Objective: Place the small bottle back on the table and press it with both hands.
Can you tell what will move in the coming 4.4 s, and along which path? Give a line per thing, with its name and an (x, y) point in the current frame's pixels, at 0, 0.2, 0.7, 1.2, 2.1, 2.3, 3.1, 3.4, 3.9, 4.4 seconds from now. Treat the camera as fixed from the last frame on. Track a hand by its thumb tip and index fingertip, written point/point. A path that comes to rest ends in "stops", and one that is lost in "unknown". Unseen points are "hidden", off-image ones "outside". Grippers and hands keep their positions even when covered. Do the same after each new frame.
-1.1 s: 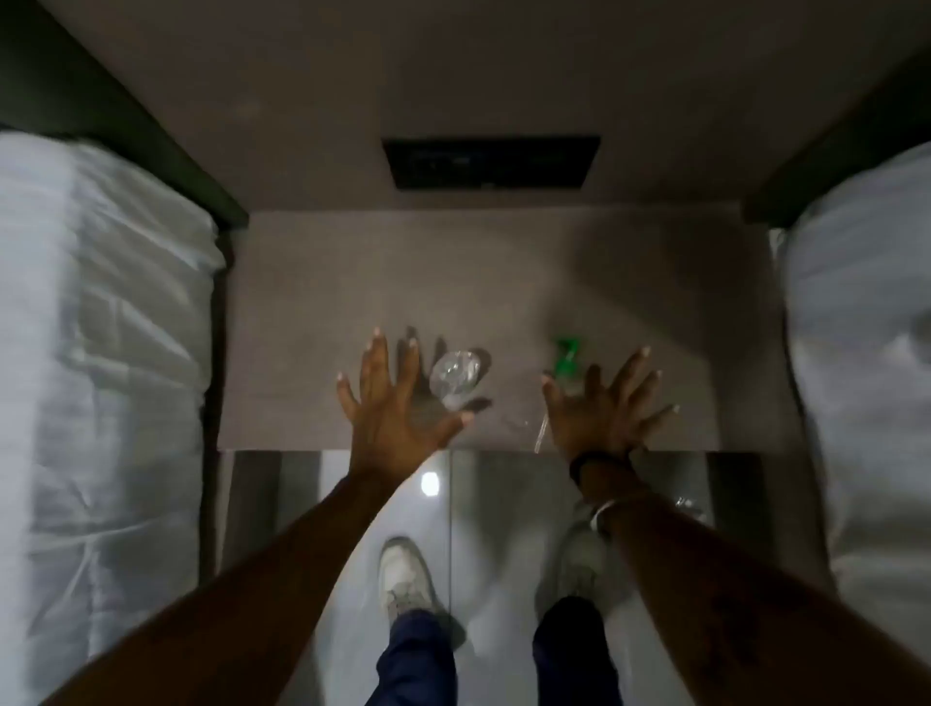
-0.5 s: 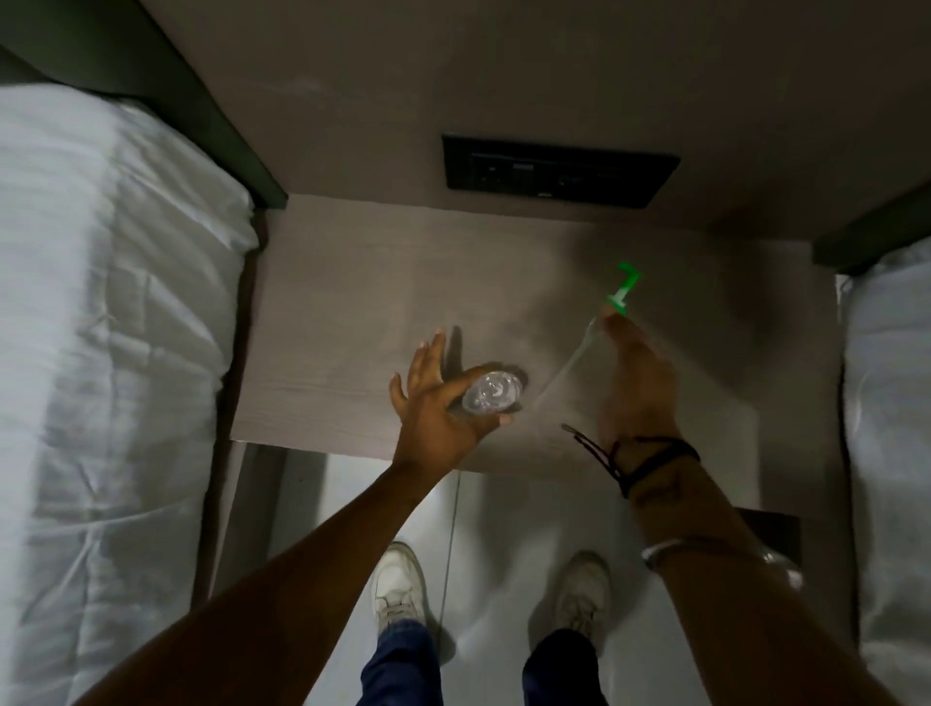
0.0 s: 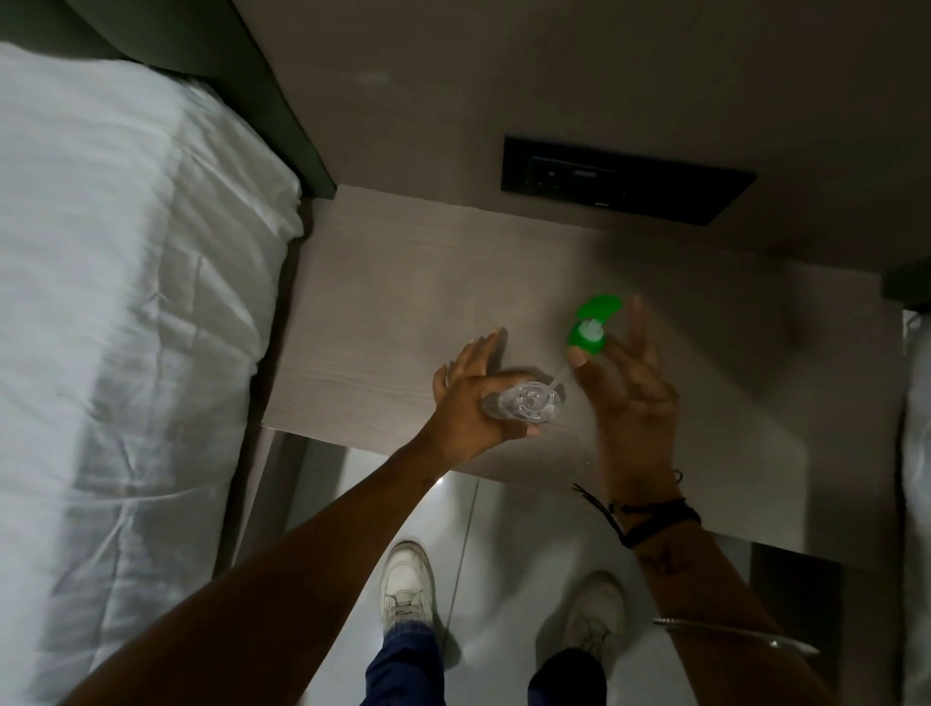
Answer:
green pump cap with dip tube: (591, 329) (536, 392) (533, 387) (540, 392) (544, 390) (544, 393) (541, 396) (545, 391) (547, 394) (550, 400)
left hand: (539, 433)/(535, 374) (549, 429)/(551, 363) (538, 424)/(524, 382) (539, 424)/(537, 370) (541, 426)/(538, 374) (540, 420)/(537, 371) (540, 426)/(535, 380) (541, 428)/(538, 380) stops
right hand: (568, 352)/(584, 323) (530, 412)/(542, 378) (515, 410)/(538, 373) (507, 417)/(530, 356) (507, 410)/(542, 357) (506, 421)/(537, 359) (516, 419)/(533, 384) (517, 416)/(534, 362) (529, 417)/(546, 353) (523, 417)/(564, 368)

